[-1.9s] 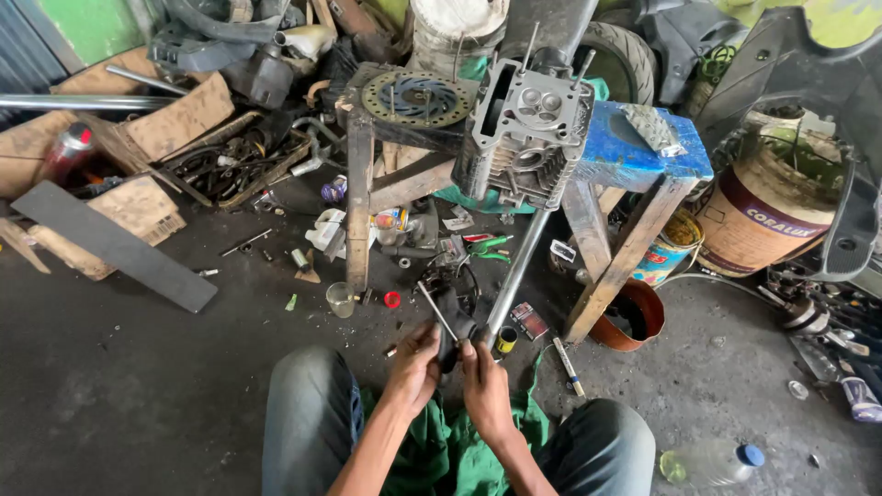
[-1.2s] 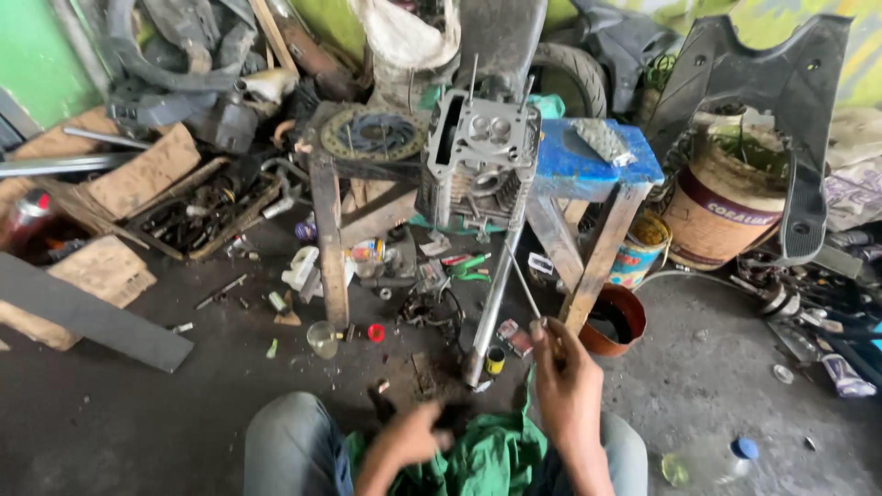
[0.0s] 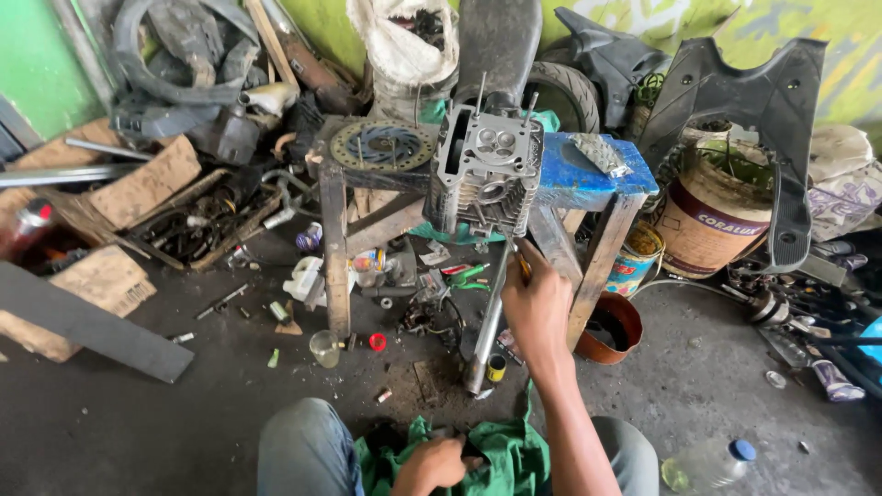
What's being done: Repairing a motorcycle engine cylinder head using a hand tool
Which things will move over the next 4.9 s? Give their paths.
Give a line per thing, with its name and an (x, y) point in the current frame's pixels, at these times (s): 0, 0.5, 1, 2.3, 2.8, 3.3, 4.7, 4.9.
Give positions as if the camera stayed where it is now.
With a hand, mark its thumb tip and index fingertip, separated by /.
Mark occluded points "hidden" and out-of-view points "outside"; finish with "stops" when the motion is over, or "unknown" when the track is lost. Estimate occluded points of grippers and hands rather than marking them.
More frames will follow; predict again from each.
thin metal scraper tool with yellow-black handle: (521, 259) (515, 266) (504, 254) (482, 271) (486, 274) (477, 264) (490, 271) (472, 258)
left hand: (476, 461)/(453, 459) (476, 464)/(461, 451) (478, 460)/(460, 450) (472, 466)/(465, 447) (453, 475)/(458, 464) (477, 471)/(464, 461) (484, 464)/(467, 449) (478, 463)/(466, 456)
right hand: (517, 262)/(520, 244) (512, 270)/(514, 255) (504, 267)/(509, 248) (485, 288)/(489, 261) (481, 286)/(486, 264) (474, 281)/(476, 260) (490, 287)/(499, 268) (469, 272)/(478, 250)

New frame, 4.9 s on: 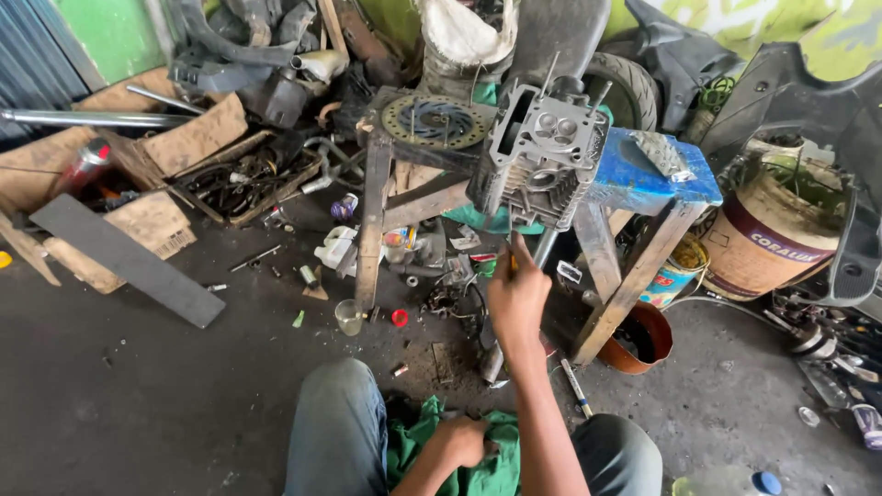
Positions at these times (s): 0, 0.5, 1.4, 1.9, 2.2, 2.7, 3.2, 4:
thin metal scraper tool with yellow-black handle: (511, 242) (534, 258) (520, 263) (517, 234) (520, 237) (523, 239) (517, 250) (501, 235)
left hand: (488, 446)/(477, 438) (491, 444)/(476, 434) (500, 166)/(502, 133) (503, 169)/(506, 151) (502, 172)/(504, 156) stops
right hand: (507, 256)/(518, 234) (538, 282)/(544, 255) (515, 295)/(516, 274) (509, 257)/(508, 231) (512, 261)/(514, 235) (518, 259)/(517, 244) (514, 265)/(511, 254) (502, 248)/(483, 245)

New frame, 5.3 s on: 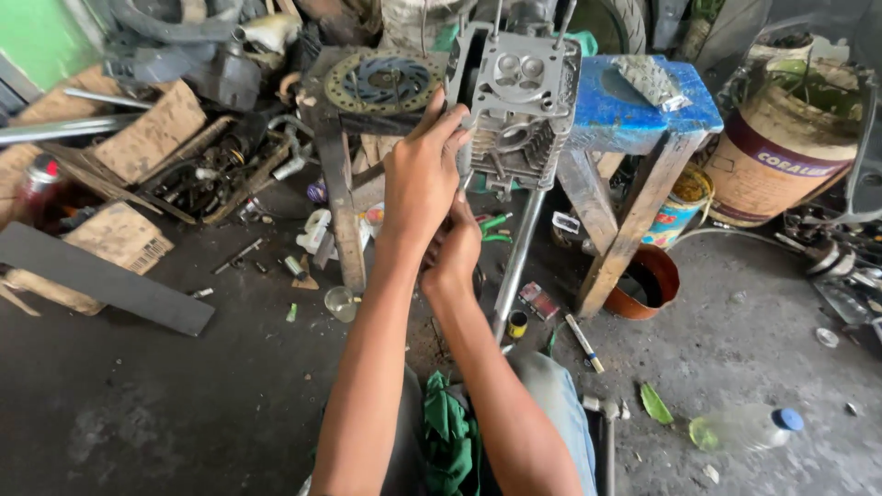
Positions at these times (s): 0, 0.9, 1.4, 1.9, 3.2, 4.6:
thin metal scraper tool with yellow-black handle: (463, 190) (473, 201) (485, 194) (478, 192) (513, 202) (490, 228)
right hand: (457, 199)/(447, 202) (478, 203)/(480, 233) (487, 200)/(476, 230) (484, 198)/(486, 234) (516, 222)/(511, 208) (494, 243)/(476, 257)

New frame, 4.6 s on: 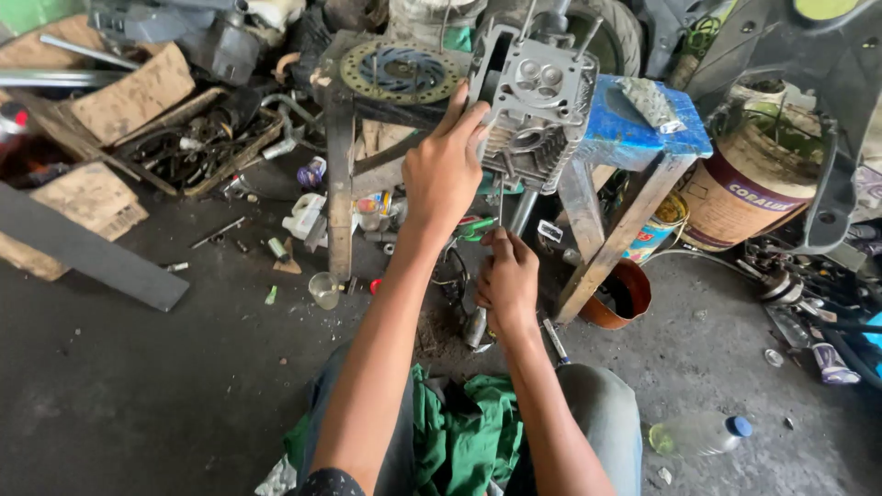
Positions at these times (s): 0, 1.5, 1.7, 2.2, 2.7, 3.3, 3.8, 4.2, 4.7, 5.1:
thin metal scraper tool with yellow-black handle: (500, 218) (518, 213) (498, 201) (509, 194) (500, 204) (490, 212) (496, 214) (541, 225) (540, 194) (531, 196)
right hand: (502, 232)/(485, 243) (523, 233)/(516, 238) (496, 209)/(489, 212) (505, 210)/(503, 211) (500, 226)/(499, 219) (488, 231)/(485, 226) (491, 242)/(493, 221) (543, 253)/(543, 243) (561, 218)/(555, 199) (556, 212)/(546, 205)

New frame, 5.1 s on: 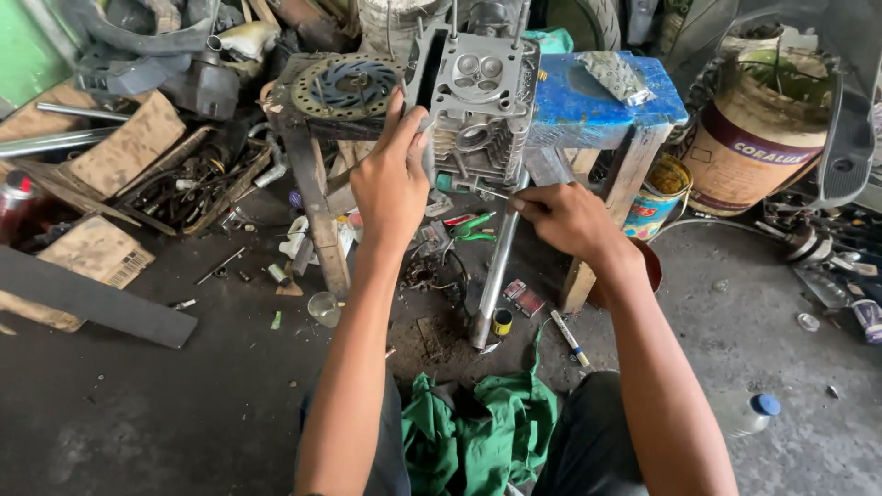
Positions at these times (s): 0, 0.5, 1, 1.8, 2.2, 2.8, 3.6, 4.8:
thin metal scraper tool with yellow-black handle: (499, 196) (502, 207) (508, 195) (497, 194) (528, 193) (508, 236) (487, 231) (495, 211)
right hand: (525, 208)/(516, 202) (519, 215)/(521, 225) (521, 197)/(550, 210) (523, 208)/(517, 196) (544, 201)/(552, 188) (540, 275)/(533, 256) (494, 256)/(487, 253) (503, 235)/(498, 215)

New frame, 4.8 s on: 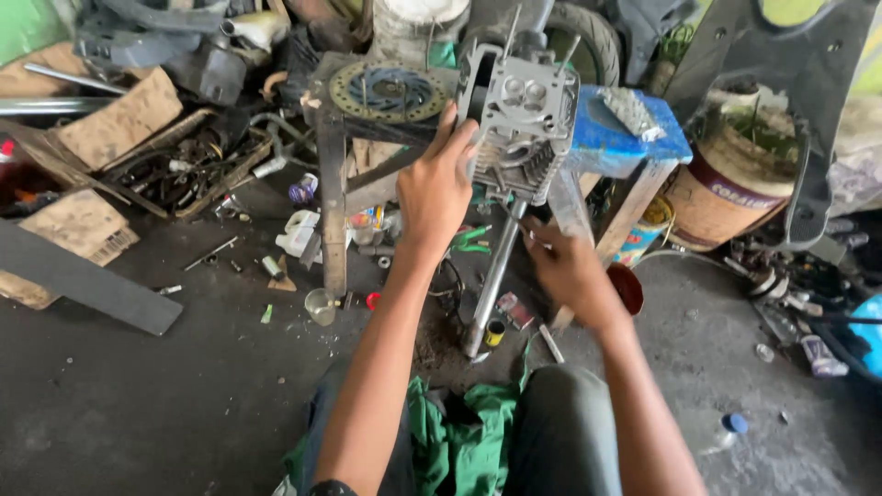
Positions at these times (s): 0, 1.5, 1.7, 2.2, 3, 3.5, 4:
thin metal scraper tool with yellow-black handle: (520, 223) (507, 222) (507, 214) (525, 239) (493, 233) (496, 222) (503, 217)
right hand: (526, 246)/(521, 227) (526, 246)/(509, 227) (528, 226)/(516, 217) (538, 261)/(540, 253) (491, 254)/(487, 247) (498, 265)/(494, 228) (515, 250)/(506, 229)

